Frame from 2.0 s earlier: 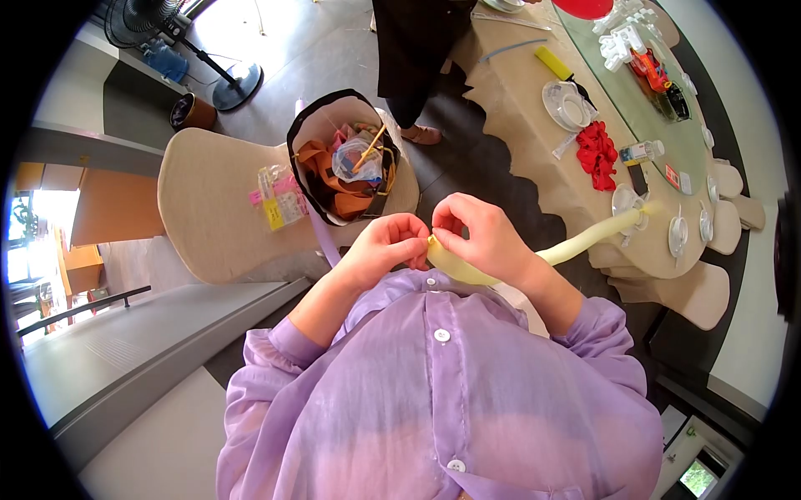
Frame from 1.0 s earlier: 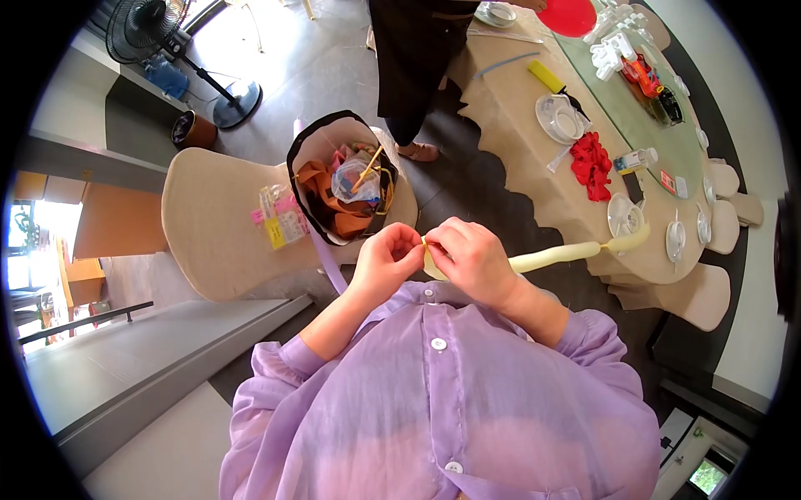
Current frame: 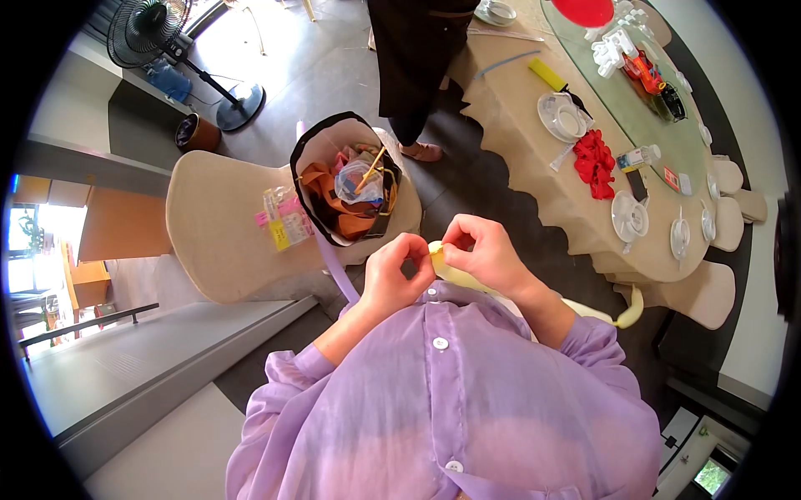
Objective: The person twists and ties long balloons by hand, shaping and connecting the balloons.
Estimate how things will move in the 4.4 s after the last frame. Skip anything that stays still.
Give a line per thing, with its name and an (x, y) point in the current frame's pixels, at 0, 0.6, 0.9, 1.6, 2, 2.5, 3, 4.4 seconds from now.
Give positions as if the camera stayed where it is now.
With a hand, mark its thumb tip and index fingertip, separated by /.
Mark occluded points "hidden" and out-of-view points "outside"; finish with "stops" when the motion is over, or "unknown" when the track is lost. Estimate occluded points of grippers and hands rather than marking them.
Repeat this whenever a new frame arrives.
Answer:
long yellow balloon: (482, 284) (493, 296) (506, 304) (559, 286) (501, 295) (558, 279) (440, 261) (537, 288)
right hand: (445, 250)/(449, 247) (445, 255)/(451, 255) (447, 249)/(455, 247) (443, 254)/(446, 252) (454, 238)/(454, 235) (444, 250)/(437, 231) (445, 255)/(446, 247) (438, 261)/(441, 255)

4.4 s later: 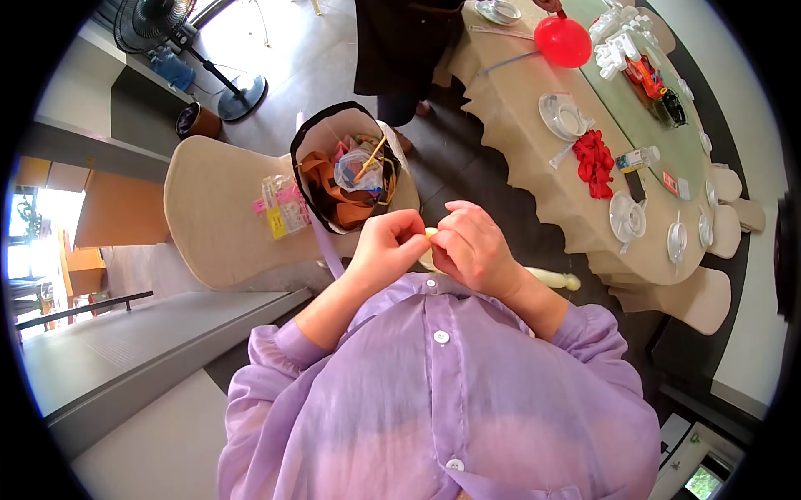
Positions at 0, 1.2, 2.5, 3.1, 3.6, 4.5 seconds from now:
long yellow balloon: (536, 275) (418, 213) (397, 244) (401, 238) (474, 245) (382, 232)
long purple balloon: (328, 247) (328, 247) (328, 247) (328, 247) (328, 247) (305, 211)
left hand: (420, 244)/(419, 247) (422, 241)/(407, 204) (418, 224)/(417, 217) (421, 229)/(421, 220) (355, 175)/(373, 180) (321, 245)/(309, 247)
right hand: (436, 245)/(440, 238) (440, 229)/(446, 223) (432, 217)/(430, 216) (431, 221)/(436, 215) (385, 263)/(379, 216) (374, 262)/(380, 244)

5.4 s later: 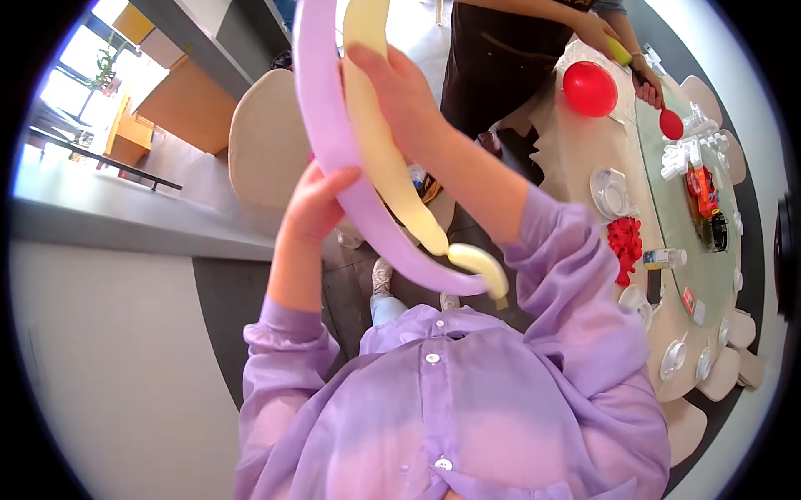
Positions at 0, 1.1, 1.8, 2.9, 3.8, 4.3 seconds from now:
long yellow balloon: (379, 150) (314, 153) (380, 163) (574, 142) (681, 295) (669, 284)
long purple balloon: (344, 175) (258, 158) (339, 161) (557, 220) (504, 332) (477, 294)
left hand: (353, 171)/(360, 145) (253, 140)/(284, 86) (358, 166)/(387, 149) (363, 245)/(389, 252) (353, 214)/(392, 218) (273, 179)/(296, 164)
right hand: (352, 50)/(341, 51) (506, 264)/(496, 255) (541, 256)/(548, 248) (645, 197)/(586, 96) (706, 330)/(697, 262) (671, 308)/(665, 283)

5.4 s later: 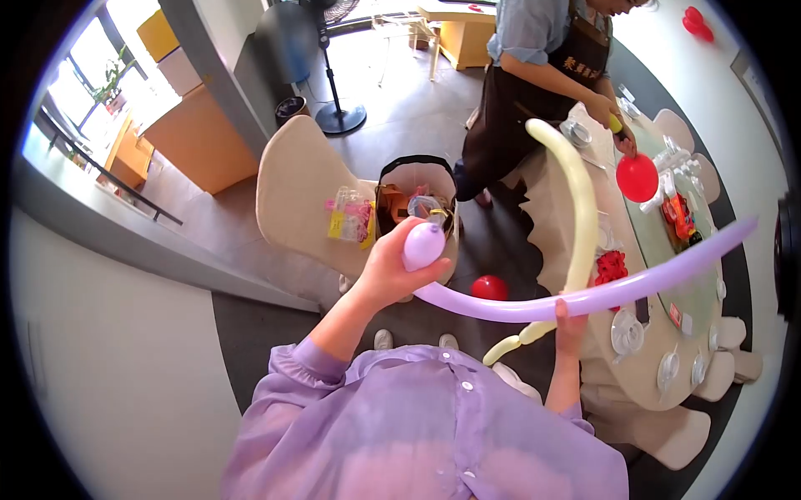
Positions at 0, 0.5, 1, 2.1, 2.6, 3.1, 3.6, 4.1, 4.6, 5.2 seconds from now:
long yellow balloon: (578, 275) (484, 245) (445, 258) (461, 246) (491, 243) (489, 224) (453, 220) (433, 203) (424, 180) (432, 139)
long purple balloon: (551, 307) (511, 304) (497, 295) (435, 227) (497, 285) (487, 219) (424, 223) (404, 218) (369, 163) (406, 207)
left hand: (443, 262)/(436, 239) (408, 239)/(399, 238) (414, 233)/(391, 191) (445, 258)/(451, 221) (483, 321)/(491, 291) (453, 124)/(473, 108) (449, 268)/(441, 246) (424, 234)/(415, 231) (377, 164)/(383, 167) (401, 193)/(382, 199)
right hand: (563, 300)/(589, 278) (488, 312)/(513, 270) (448, 309)/(469, 263) (459, 295)/(480, 262) (590, 252)/(571, 227) (465, 322)/(441, 281) (442, 180)/(435, 173) (443, 223)/(443, 213) (421, 199)/(431, 190) (430, 150)/(435, 146)

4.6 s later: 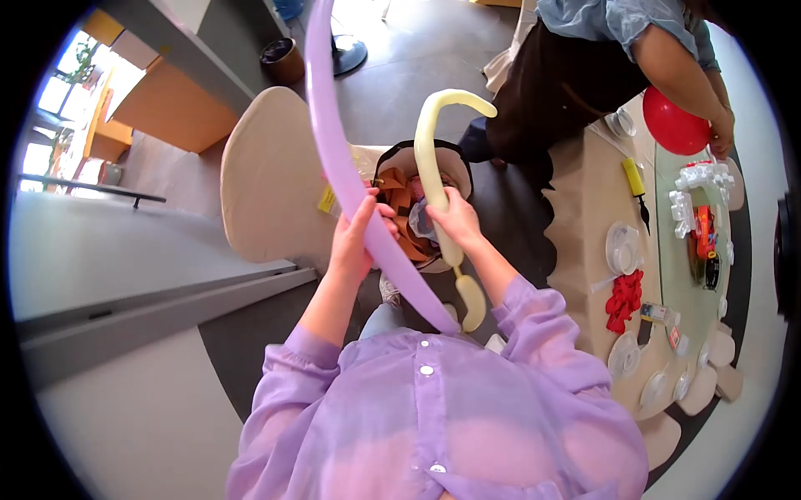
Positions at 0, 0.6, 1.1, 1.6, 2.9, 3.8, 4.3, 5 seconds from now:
long yellow balloon: (432, 181) (448, 156) (403, 175) (361, 191) (449, 396) (392, 408) (438, 405) (441, 402)
long purple balloon: (354, 200) (408, 227) (441, 285) stops
left hand: (367, 198)/(376, 190) (402, 208)/(377, 204) (424, 247)/(430, 265) (388, 172)/(415, 193) (400, 360)/(436, 301) (483, 392)/(471, 316) (449, 377)/(442, 372) (433, 370)/(435, 372)
right hand: (427, 209)/(441, 193) (445, 181)/(451, 161) (418, 208)/(429, 167) (519, 309)/(488, 318) (457, 380)/(422, 352) (478, 370)/(469, 356) (460, 377)/(455, 370) (450, 372)/(449, 365)

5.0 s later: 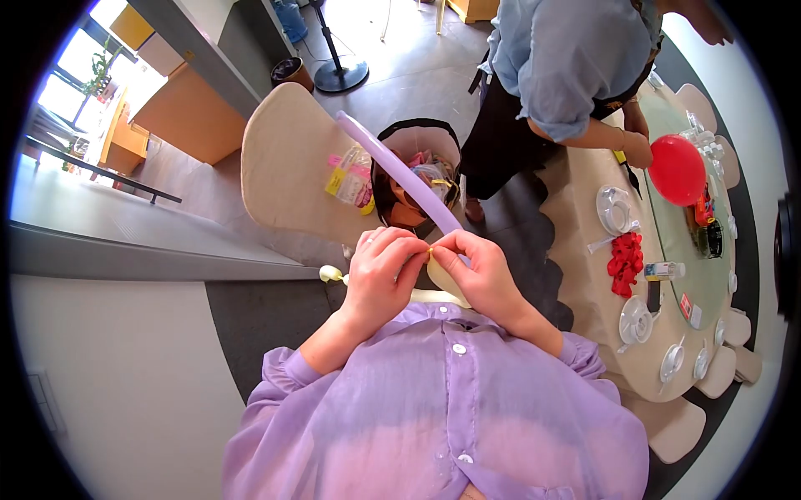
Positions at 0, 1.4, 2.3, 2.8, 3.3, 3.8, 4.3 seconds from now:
long yellow balloon: (432, 290) (424, 279) (439, 281) (413, 281) (432, 296) (370, 290) (364, 307)
left hand: (421, 252)/(421, 247) (424, 263)/(422, 263) (430, 253)/(429, 249) (434, 253)/(436, 253) (449, 281)/(447, 283) (405, 282)/(412, 274) (401, 305)/(407, 299)
right hand: (436, 251)/(437, 252) (439, 265)/(442, 262) (444, 255)/(450, 249) (451, 259)/(452, 253) (463, 284)/(469, 279) (419, 290)/(421, 287) (418, 308)/(423, 293)

